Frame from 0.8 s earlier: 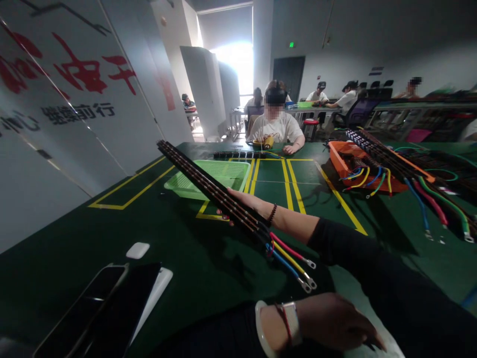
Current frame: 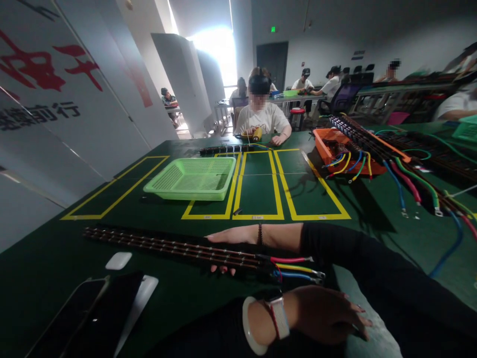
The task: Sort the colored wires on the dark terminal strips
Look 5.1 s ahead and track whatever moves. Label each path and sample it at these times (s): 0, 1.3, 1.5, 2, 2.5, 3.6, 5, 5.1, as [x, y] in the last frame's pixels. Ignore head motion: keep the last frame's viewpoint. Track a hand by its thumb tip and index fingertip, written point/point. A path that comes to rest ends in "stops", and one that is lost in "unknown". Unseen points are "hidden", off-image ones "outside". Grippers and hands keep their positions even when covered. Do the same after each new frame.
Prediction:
dark terminal strip with short red, yellow and blue wires: [190, 250] [188, 237] [194, 238] [203, 240] [208, 244] [207, 242] stops
left hand: [348, 334]/[366, 337] [359, 306]/[367, 313] [342, 277]/[357, 298] [305, 246]/[322, 256] [298, 247]/[307, 249] [301, 246]/[314, 251] [304, 247]/[319, 256] [304, 247]/[317, 254]
right hand: [209, 237]/[204, 262] [288, 248]/[284, 240] [288, 254]/[288, 244] [291, 248]/[290, 246] [301, 254]/[298, 251] [301, 247]/[310, 250] [303, 237]/[304, 236] [305, 240]/[306, 237]

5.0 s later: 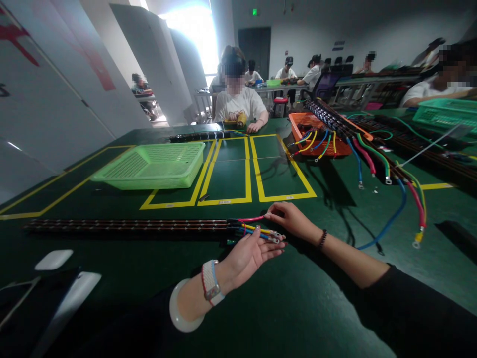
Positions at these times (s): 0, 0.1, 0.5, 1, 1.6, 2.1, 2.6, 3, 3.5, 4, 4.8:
left hand: [261, 226]/[278, 234] [262, 226]/[276, 232] [262, 227]/[275, 233] [261, 227]/[272, 237] [260, 226]/[272, 233] [262, 227]/[278, 240] [269, 234]/[279, 248] [269, 230]/[285, 244] [259, 222]/[276, 227] [259, 226]/[263, 227] [255, 221]/[270, 228]
right hand: [264, 216]/[267, 217] [266, 219]/[269, 217] [266, 234]/[279, 238] [265, 218]/[275, 220] [273, 238]/[282, 235] [272, 229]/[280, 233] [270, 227]/[284, 227] [257, 228]/[256, 213] [256, 228]/[260, 226] [260, 235]/[259, 233] [267, 232]/[278, 231]

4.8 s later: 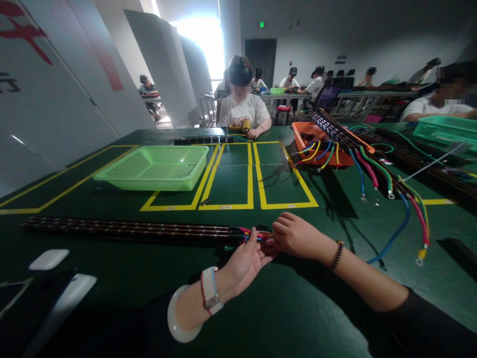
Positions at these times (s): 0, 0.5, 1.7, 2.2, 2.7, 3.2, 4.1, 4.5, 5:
left hand: [258, 229]/[272, 238] [260, 230]/[273, 237] [262, 233]/[274, 238] [263, 234]/[272, 238] [261, 233]/[276, 243] [262, 232]/[276, 240] [273, 246]/[281, 258] [277, 249]/[287, 267] [274, 246]/[287, 259]
right hand: [269, 242]/[280, 241] [268, 236]/[276, 238] [268, 222]/[272, 224] [270, 244]/[283, 248] [271, 229]/[279, 233] [271, 229]/[288, 235] [271, 234]/[285, 237] [263, 236]/[261, 220] [260, 240]/[262, 232]

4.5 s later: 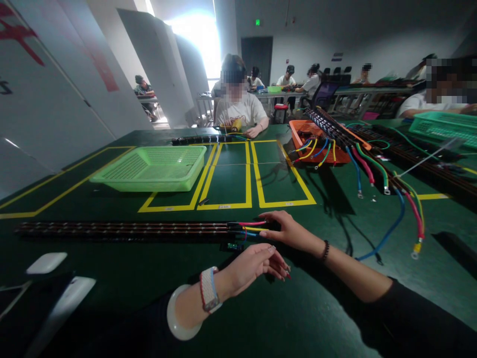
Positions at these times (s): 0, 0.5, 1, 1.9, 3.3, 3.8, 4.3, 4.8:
left hand: [275, 247]/[285, 264] [273, 243]/[285, 256] [259, 229]/[271, 233] [255, 226]/[279, 238] [262, 231]/[277, 238] [261, 231]/[275, 241] [261, 230]/[275, 239] [262, 231]/[273, 236]
right hand: [261, 234]/[259, 218] [258, 238]/[261, 230] [262, 234]/[264, 234] [266, 236]/[278, 239] [270, 237]/[270, 233] [269, 221]/[264, 213] [272, 226]/[272, 216] [272, 240]/[280, 245]

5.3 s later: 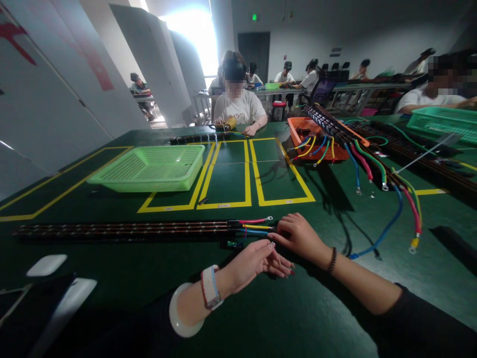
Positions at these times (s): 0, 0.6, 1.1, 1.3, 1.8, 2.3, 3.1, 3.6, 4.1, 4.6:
left hand: [274, 243]/[281, 259] [276, 244]/[282, 266] [264, 232]/[276, 235] [259, 228]/[270, 229] [259, 233]/[265, 231] [258, 227]/[269, 232] [261, 229]/[273, 231] [263, 230]/[276, 238] stops
right hand: [270, 236]/[281, 237] [251, 238]/[251, 223] [254, 229]/[258, 229] [256, 231]/[261, 234] [258, 237]/[259, 236] [270, 238]/[276, 237] [266, 222]/[271, 228] [263, 204]/[267, 212] [267, 219]/[278, 231] [270, 228]/[281, 236]

